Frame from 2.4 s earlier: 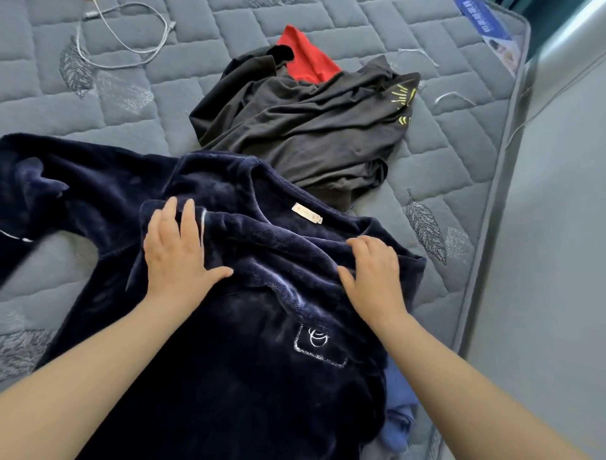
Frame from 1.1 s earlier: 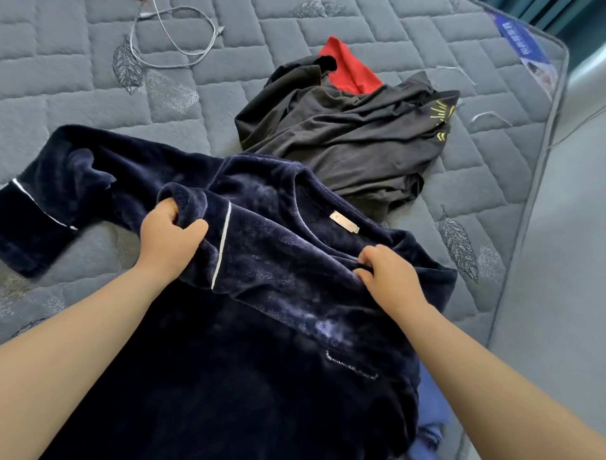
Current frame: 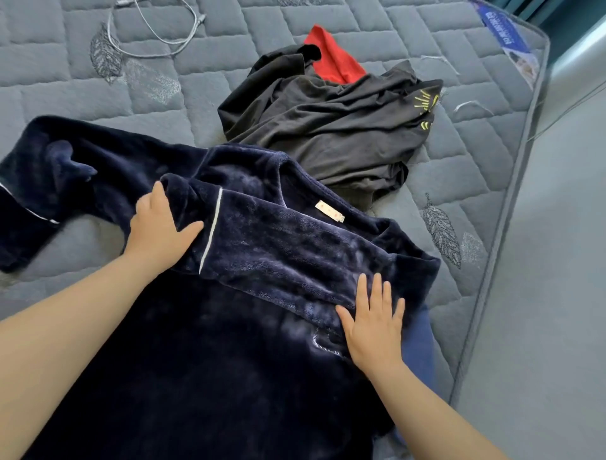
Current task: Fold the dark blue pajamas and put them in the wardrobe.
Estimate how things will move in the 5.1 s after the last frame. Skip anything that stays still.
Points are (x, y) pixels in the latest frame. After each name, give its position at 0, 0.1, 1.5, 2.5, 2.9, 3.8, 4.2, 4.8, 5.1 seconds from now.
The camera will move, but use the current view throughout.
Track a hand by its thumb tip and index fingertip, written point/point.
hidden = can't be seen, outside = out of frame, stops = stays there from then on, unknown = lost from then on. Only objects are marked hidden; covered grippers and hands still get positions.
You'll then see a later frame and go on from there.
dark blue velvet pajama top: (246, 318) (246, 318) (183, 303) (178, 290) (179, 301) (229, 348) (239, 344) (257, 329) (260, 325)
left hand: (201, 222)/(157, 181) (202, 232)/(156, 194) (108, 222)/(107, 241) (6, 163)/(19, 164) (140, 210)/(139, 236) (216, 280)/(231, 268) (220, 279)/(229, 254) (214, 258)/(219, 214) (204, 249)/(195, 197)
right hand: (341, 303)/(368, 273) (341, 300)/(367, 272) (186, 167)/(201, 166) (168, 194)/(188, 167) (244, 194)/(246, 179) (309, 236)/(303, 242) (278, 257)/(294, 265) (346, 266)/(346, 259) (386, 281)/(384, 277)

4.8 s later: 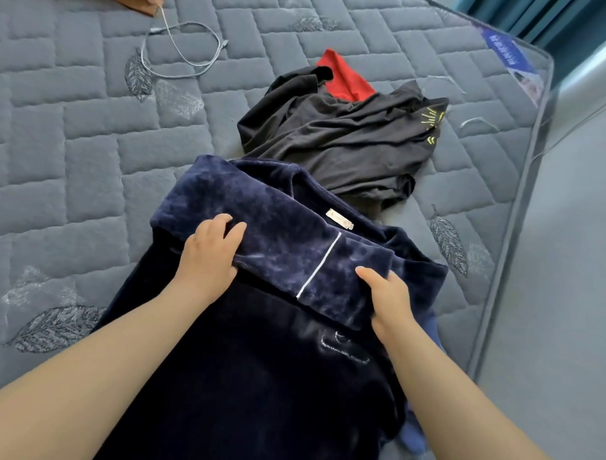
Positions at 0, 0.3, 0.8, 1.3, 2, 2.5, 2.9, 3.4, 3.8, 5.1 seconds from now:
dark blue velvet pajama top: (270, 327) (272, 323) (275, 323) (274, 326) (284, 312) (287, 306) (265, 327) outside outside outside
left hand: (232, 259)/(238, 219) (221, 251)/(216, 203) (239, 269)/(262, 227) (289, 263)/(286, 230) (290, 234)/(306, 169) (277, 222)/(284, 184) (239, 229)/(235, 216) (148, 369)/(136, 352) outside outside
right hand: (355, 270)/(355, 263) (393, 285)/(391, 281) (390, 289)/(399, 284) (372, 285)/(378, 261) (360, 272)/(399, 218) (381, 265)/(395, 252) (395, 291)/(414, 291) (380, 435)/(404, 441) outside outside

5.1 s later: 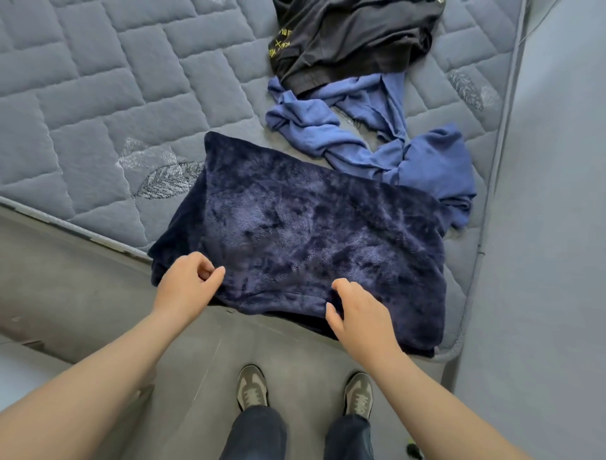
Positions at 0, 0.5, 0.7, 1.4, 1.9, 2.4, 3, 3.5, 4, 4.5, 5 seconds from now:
dark blue velvet pajama top: (312, 247) (306, 243) (306, 243) (369, 253) (389, 269) (397, 279) (386, 272) (395, 266) (385, 272) (389, 279) (506, 182)
left hand: (223, 268)/(212, 274) (213, 239)/(171, 220) (210, 233)/(176, 232) (339, 239)/(345, 209) (442, 332)/(428, 280) (352, 267)/(352, 258) (367, 285)/(325, 238) (396, 265)/(348, 204) (376, 235)/(315, 225) (369, 243)/(347, 254) (492, 109)/(391, 146)
right hand: (328, 300)/(335, 293) (299, 260)/(310, 250) (296, 262)/(304, 255) (409, 289)/(404, 279) (500, 311)/(489, 308) (443, 259)/(437, 260) (438, 242)/(449, 244) (443, 233)/(440, 239) (446, 255)/(451, 264) (429, 266)/(407, 281) outside/(559, 159)

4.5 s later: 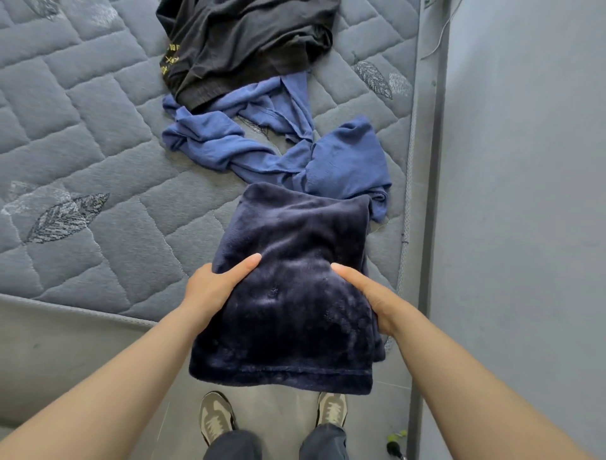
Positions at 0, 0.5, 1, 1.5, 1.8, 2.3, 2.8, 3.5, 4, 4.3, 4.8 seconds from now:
dark blue velvet pajama top: (292, 289) (274, 190) hidden hidden hidden hidden hidden hidden hidden hidden hidden
left hand: (259, 257)/(248, 270) (156, 121)/(154, 166) unknown
right hand: (326, 271)/(320, 287) (377, 135)/(363, 151) unknown

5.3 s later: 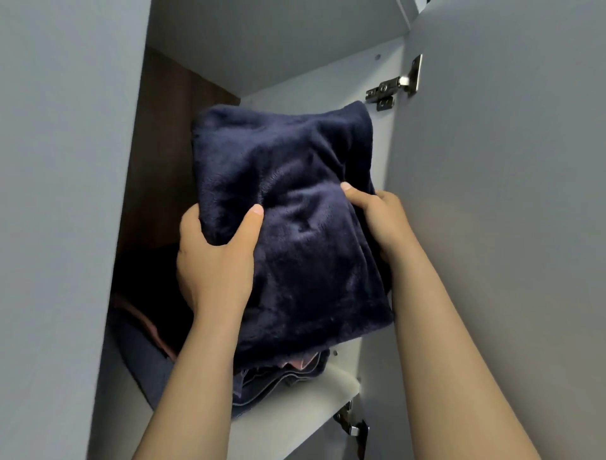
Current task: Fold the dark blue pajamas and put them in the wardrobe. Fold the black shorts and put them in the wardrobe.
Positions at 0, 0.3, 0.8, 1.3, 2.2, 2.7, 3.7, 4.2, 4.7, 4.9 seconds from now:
dark blue velvet pajama top: (289, 228) (280, 228) (269, 267) (266, 255) (226, 250) (238, 243) (241, 307) hidden hidden hidden
left hand: (253, 204)/(220, 201) (237, 198)/(216, 207) (242, 239)/(207, 229) (262, 247)/(202, 199) (247, 269)/(186, 225) (253, 261)/(222, 233) unknown
right hand: (338, 189)/(335, 199) (315, 185)/(313, 199) (295, 221)/(288, 235) (301, 227)/(306, 230) (259, 254)/(258, 228) (287, 248)/(288, 230) unknown

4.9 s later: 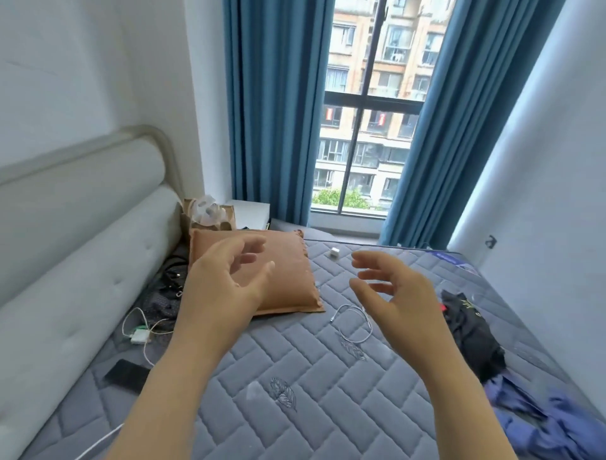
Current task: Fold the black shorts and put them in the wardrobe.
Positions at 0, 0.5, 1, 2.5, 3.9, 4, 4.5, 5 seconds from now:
left hand: (270, 266)/(270, 245) (477, 313)/(478, 293) (539, 337)/(545, 324) outside (584, 433)/(573, 425) (569, 432)/(555, 424) (502, 410)/(485, 397) (480, 405)/(469, 393)
right hand: (352, 280)/(348, 257) (544, 348)/(538, 326) outside outside outside (605, 417)/(588, 407) (536, 400)/(523, 392) (509, 378)/(495, 367)

